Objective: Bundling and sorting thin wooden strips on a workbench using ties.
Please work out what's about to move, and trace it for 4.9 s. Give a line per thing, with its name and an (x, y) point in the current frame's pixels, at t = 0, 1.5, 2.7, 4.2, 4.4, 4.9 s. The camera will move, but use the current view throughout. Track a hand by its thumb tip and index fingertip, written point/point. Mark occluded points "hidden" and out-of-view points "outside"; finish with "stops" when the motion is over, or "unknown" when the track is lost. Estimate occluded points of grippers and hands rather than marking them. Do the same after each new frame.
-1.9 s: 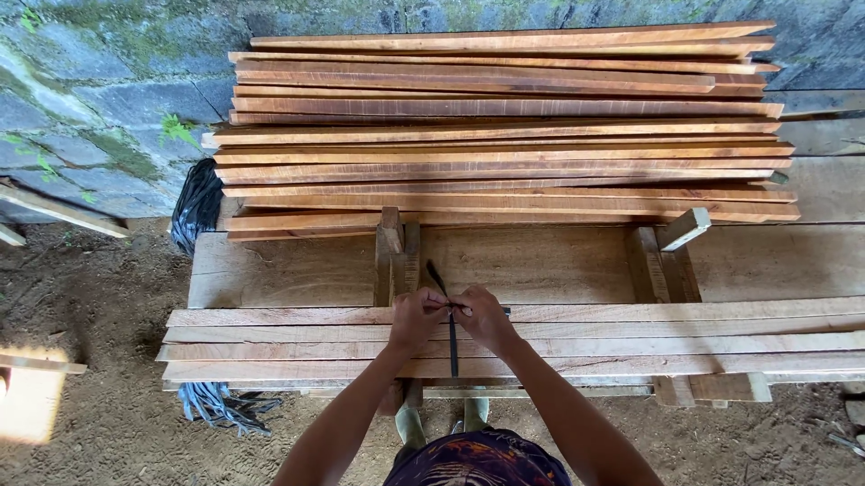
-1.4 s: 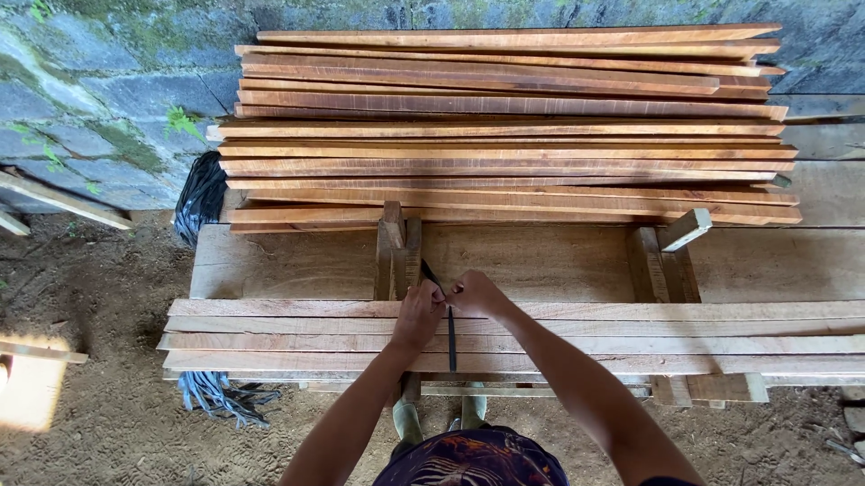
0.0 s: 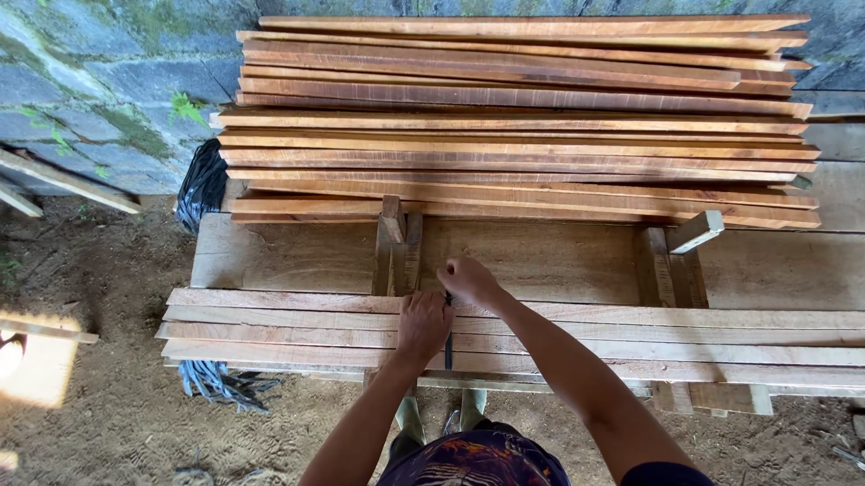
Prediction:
black plastic tie strap: hidden hidden hidden (275, 423) (280, 436) (400, 444)
left hand: (445, 304)/(442, 311) (414, 293)/(407, 294) (396, 331)/(398, 301) (271, 375)/(271, 369) (294, 410)/(302, 409) (423, 438)/(434, 428)
right hand: (440, 277)/(450, 287) (471, 275)/(489, 284) (497, 322)/(506, 299) (504, 316)/(510, 295) (502, 318)/(508, 297) (509, 364)/(516, 328)

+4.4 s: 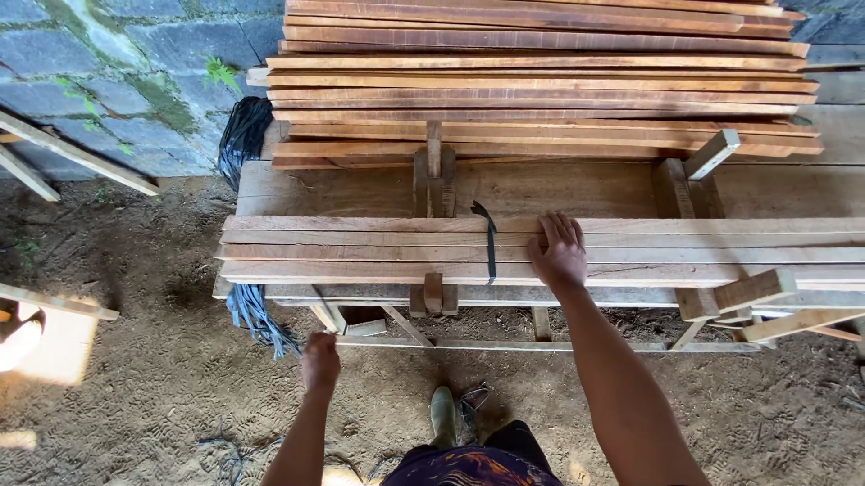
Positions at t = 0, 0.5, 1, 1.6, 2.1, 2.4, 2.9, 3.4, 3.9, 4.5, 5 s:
black plastic tie strap: (319, 364) (437, 364) (596, 314) (689, 270) (691, 191) (683, 207) (668, 206) (731, 213) (807, 217) (770, 221) (777, 217)
left hand: (331, 342)/(339, 342) (459, 359)/(468, 350) (609, 314)/(612, 310) (623, 257)/(634, 252) (624, 246)/(617, 213) (625, 257)/(616, 219) (614, 290)/(624, 234) (663, 263)/(645, 219) (755, 255)/(739, 216) (802, 261)/(807, 239) (803, 254)/(811, 233)
right hand: (535, 236)/(540, 216) (543, 276)/(549, 242) (627, 318)/(617, 302) (688, 270)/(674, 253) (713, 209)/(711, 221) (679, 205)/(678, 215) (666, 212)/(669, 221) (739, 215)/(722, 209) (807, 217)/(807, 219) (772, 219)/(765, 225) (783, 215)/(772, 224)

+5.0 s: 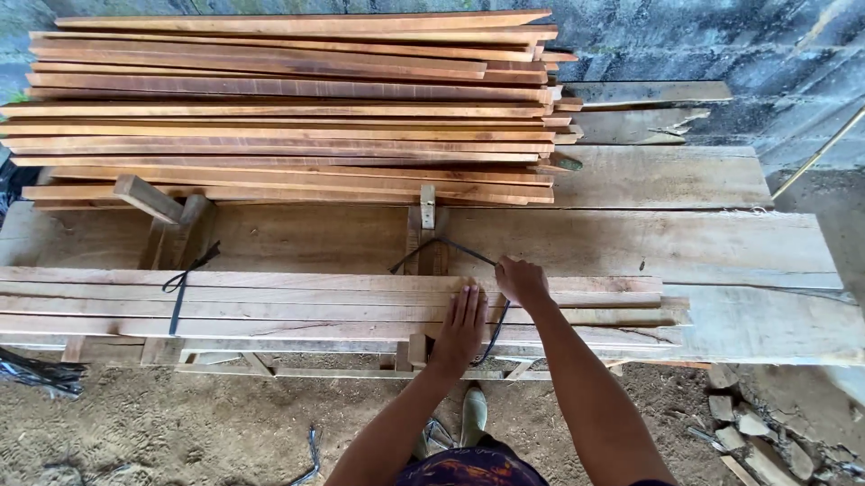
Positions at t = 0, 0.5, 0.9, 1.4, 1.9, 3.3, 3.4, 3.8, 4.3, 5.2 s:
black plastic tie strap: (499, 270) (502, 265) (486, 269) (474, 269) (482, 274) (481, 331) (482, 330) (478, 336) (478, 277) (462, 283)
left hand: (481, 316)/(486, 295) (478, 367)/(492, 346) (486, 376)/(498, 353) (483, 340)/(477, 332) (470, 334)/(466, 334) (458, 365)/(469, 360) (462, 377)/(473, 374) (472, 381)/(481, 378) (466, 329)/(471, 324) (459, 282)/(457, 283)
right hand: (497, 270)/(500, 277) (503, 267)/(501, 267) (491, 267)/(494, 265) (475, 269)/(482, 272) (468, 263)/(480, 267) (476, 282)/(469, 272) (474, 277)/(471, 267) (491, 285)/(472, 271) (474, 236)/(465, 238) (465, 244)/(458, 260)

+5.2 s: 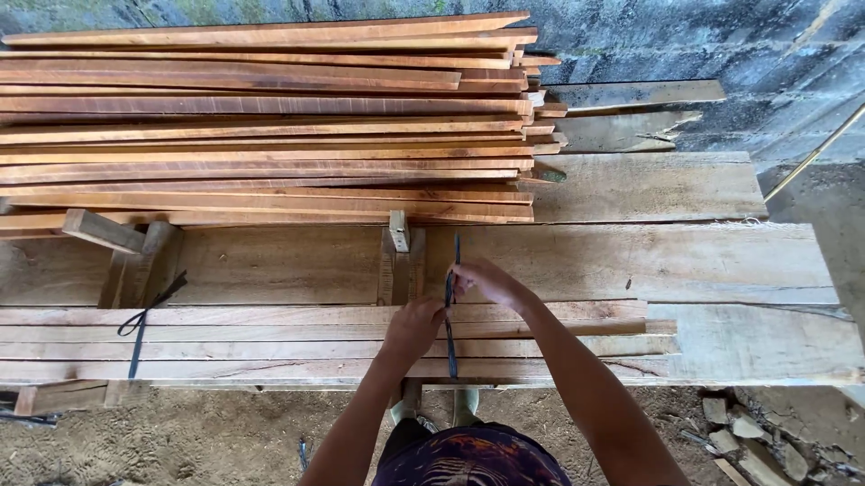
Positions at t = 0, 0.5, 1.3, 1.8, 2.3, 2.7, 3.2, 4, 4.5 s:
black plastic tie strap: (450, 311) (457, 324) (463, 326) (459, 329) (462, 326) (462, 319) (465, 314) (463, 305) (463, 305)
left hand: (446, 311)/(444, 311) (454, 303)/(454, 299) (466, 314)/(458, 307) (459, 304)/(458, 306) (451, 298)/(460, 320) (456, 290)/(458, 302) (432, 291)/(426, 311) (454, 297)/(459, 313) (454, 301)/(460, 315)
right hand: (452, 269)/(446, 284) (462, 292)/(456, 287) (465, 299)/(468, 303) (467, 317)/(466, 313) (473, 307)/(462, 301) (473, 309)/(465, 305) (492, 303)/(491, 297) (475, 242)/(473, 252) (448, 255)/(449, 262)

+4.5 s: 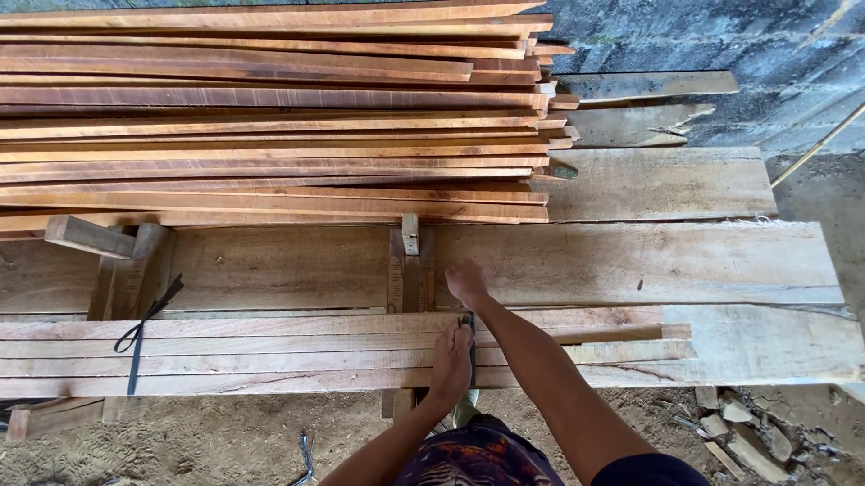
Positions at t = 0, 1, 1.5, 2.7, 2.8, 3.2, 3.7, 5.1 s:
black plastic tie strap: (470, 325) (465, 334) (461, 333) (465, 308) (466, 309) stops
left hand: (464, 329)/(470, 343) (457, 344)/(454, 329) (442, 304)/(453, 313) (459, 298)/(466, 316) (463, 297)/(468, 319) (450, 287)/(453, 306) (448, 302)/(455, 323) (444, 293)/(449, 311)
right hand: (451, 268)/(452, 274) (450, 288)/(458, 298) (452, 280)/(460, 297) (453, 270)/(455, 279) (453, 263)/(456, 277) (470, 252)/(477, 256) (452, 275)/(454, 277) (449, 256)/(453, 270)

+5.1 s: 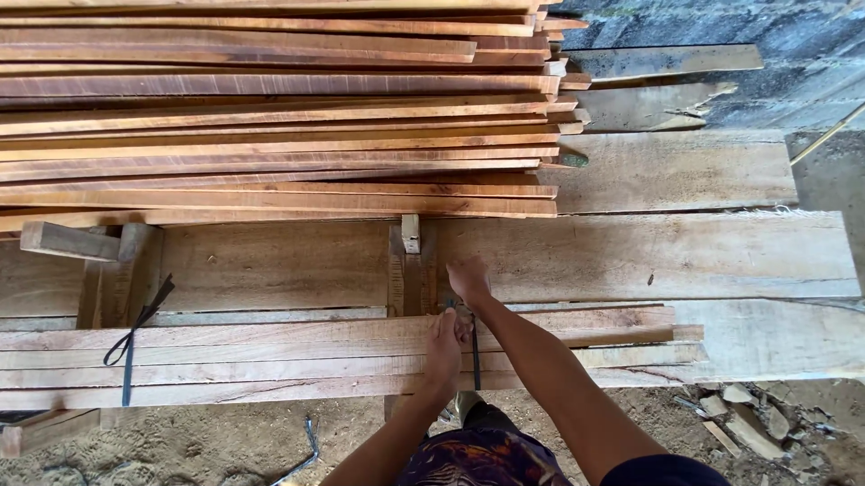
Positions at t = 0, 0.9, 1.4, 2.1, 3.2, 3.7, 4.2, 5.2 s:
black plastic tie strap: (473, 328) (483, 338) (493, 337) (482, 324) (489, 346) (482, 331) (485, 336) (486, 341)
left hand: (449, 307)/(455, 329) (463, 315)/(467, 337) (467, 278)/(472, 292) (484, 303)/(478, 308) (485, 327)/(480, 317) (486, 320)/(481, 312) (485, 319)/(477, 309) (482, 324)/(459, 321)
right hand: (453, 259)/(458, 274) (488, 259)/(484, 276) (499, 339)/(494, 331) (484, 347)/(483, 322) (486, 310)/(482, 329) (493, 318)/(492, 297) (490, 331)/(481, 317) (488, 329)/(484, 323)

